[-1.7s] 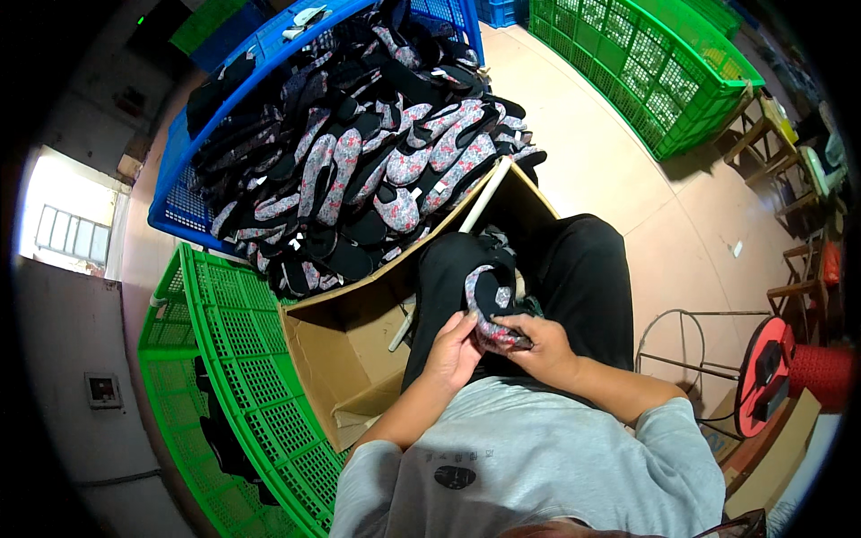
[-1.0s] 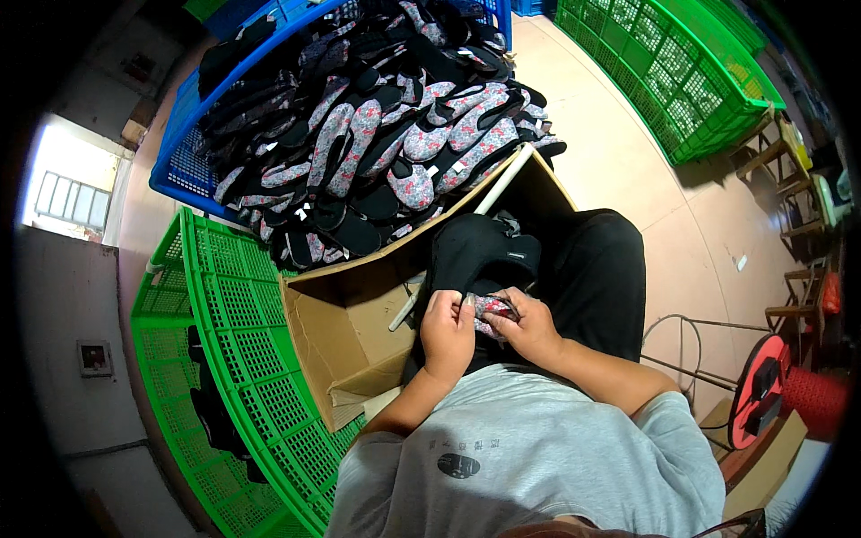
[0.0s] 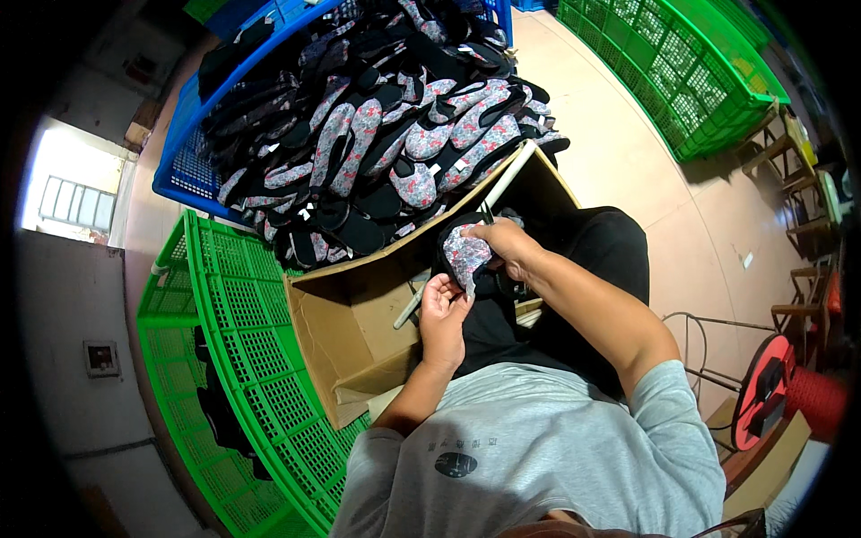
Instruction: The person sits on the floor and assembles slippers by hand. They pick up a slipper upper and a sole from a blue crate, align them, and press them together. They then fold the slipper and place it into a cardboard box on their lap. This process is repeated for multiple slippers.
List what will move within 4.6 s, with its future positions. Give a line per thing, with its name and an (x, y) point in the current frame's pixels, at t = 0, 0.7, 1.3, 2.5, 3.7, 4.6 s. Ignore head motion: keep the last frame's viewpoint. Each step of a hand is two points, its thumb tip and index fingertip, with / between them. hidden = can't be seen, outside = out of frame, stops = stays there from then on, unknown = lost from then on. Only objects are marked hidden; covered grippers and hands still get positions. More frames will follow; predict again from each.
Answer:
black slipper with floral lining: (467, 258) (472, 317) (474, 314) (483, 309) (491, 311) (513, 276)
small metal thread snips: (487, 215) (517, 245) (502, 259) (490, 265) (509, 246) (527, 229)
left hand: (469, 292)/(451, 273) (448, 294)/(440, 279) (451, 284)/(441, 273) (464, 276)/(454, 266) (475, 286)/(464, 273) (499, 312)/(496, 279)
right hand: (465, 232)/(465, 236) (506, 246)/(514, 242) (505, 272)/(504, 258) (491, 276)/(498, 262) (491, 263)/(501, 229) (531, 229)/(506, 239)

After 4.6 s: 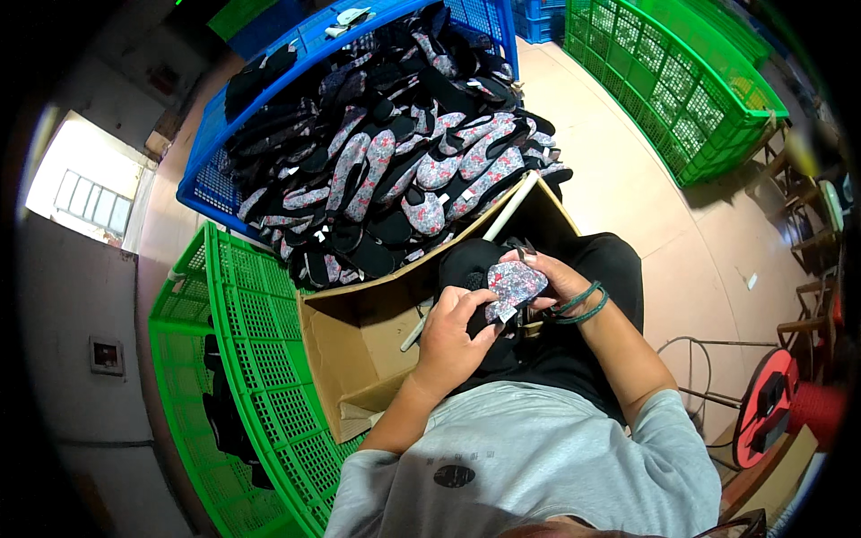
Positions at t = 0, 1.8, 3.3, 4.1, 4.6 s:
black slipper with floral lining: (509, 296) (462, 297) (460, 297) (466, 304) (461, 307)
small metal thread snips: (523, 253) (489, 294) (473, 294) (493, 285) (478, 296)
left hand: (495, 328)/(492, 298) (434, 303)/(431, 288) (447, 299)/(443, 278) (468, 322)/(460, 294) (460, 323)/(458, 300)
right hand: (526, 253)/(504, 263) (477, 311)/(474, 286) (466, 312)/(461, 287) (487, 297)/(493, 283) (476, 307)/(481, 299)

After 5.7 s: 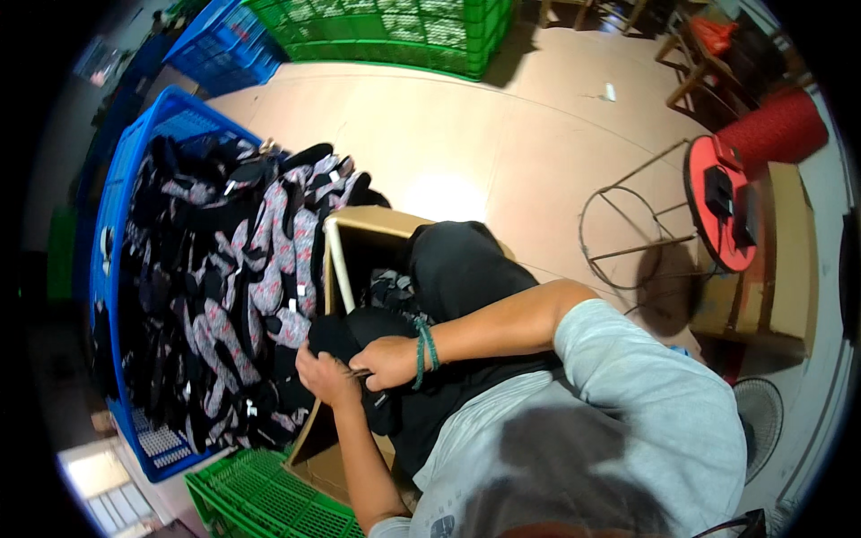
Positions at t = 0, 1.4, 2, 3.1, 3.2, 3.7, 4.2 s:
black slipper with floral lining: (348, 351) (359, 355) (346, 385) (325, 359) (321, 378) (345, 383) (357, 407)
small metal thread snips: (358, 373) (383, 361) (375, 337) hidden hidden (370, 303) (357, 346)
left hand: (328, 354)/(317, 345) (352, 374)/(348, 373) (431, 374)/(416, 386) (328, 389)/(330, 370) (288, 413)/(295, 386) (377, 388)/(367, 374) (357, 383)/(358, 360)
right hand: (373, 385)/(372, 373) (390, 377)/(396, 369) (374, 353)/(381, 350) (376, 359)/(359, 337) (383, 382)/(355, 348) (362, 317)/(347, 316) (373, 360)/(359, 355)

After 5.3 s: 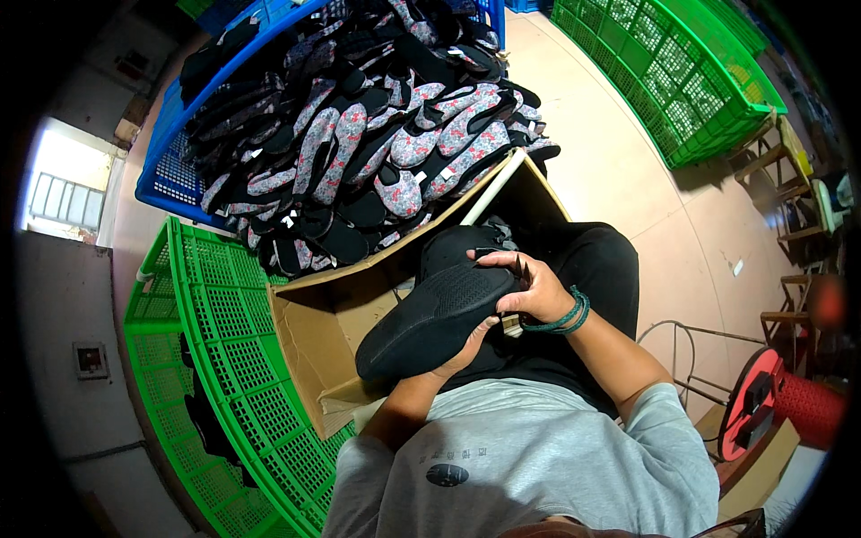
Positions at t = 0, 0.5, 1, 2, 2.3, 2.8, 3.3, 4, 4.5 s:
black slipper with floral lining: (433, 320) (424, 334) (437, 333) (471, 264) (482, 270) (475, 283) (500, 260) (498, 261) (486, 272)
left hand: (496, 317)/(488, 293) (451, 344)/(442, 315) (484, 315)/(473, 285) (415, 254)/(452, 230) (432, 250)/(467, 231) (430, 252)/(459, 236) (514, 304)/(512, 287) (527, 350)/(500, 337) (525, 352)/(505, 343)
right hand: (499, 311)/(481, 259) (491, 318)/(473, 261) (491, 264)/(484, 272) (514, 271)/(485, 243) (518, 290)/(478, 243) (505, 309)/(474, 248) (512, 244)/(497, 237) (509, 243)/(498, 235) (499, 257)/(483, 244)

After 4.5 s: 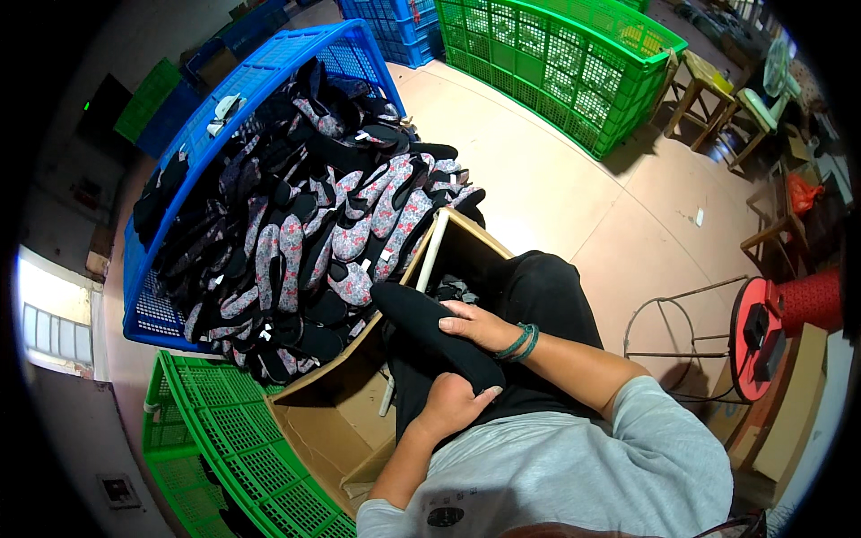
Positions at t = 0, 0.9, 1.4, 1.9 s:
black slipper with floral lining: (437, 335) (453, 304) (448, 313) (446, 315)
left hand: (498, 393)/(479, 390) (452, 376)/(433, 346) (386, 411)/(372, 377) (388, 381)/(379, 360)
right hand: (441, 320)/(428, 312) (466, 278)/(445, 283) (459, 284)/(440, 286) (459, 285)/(440, 288)

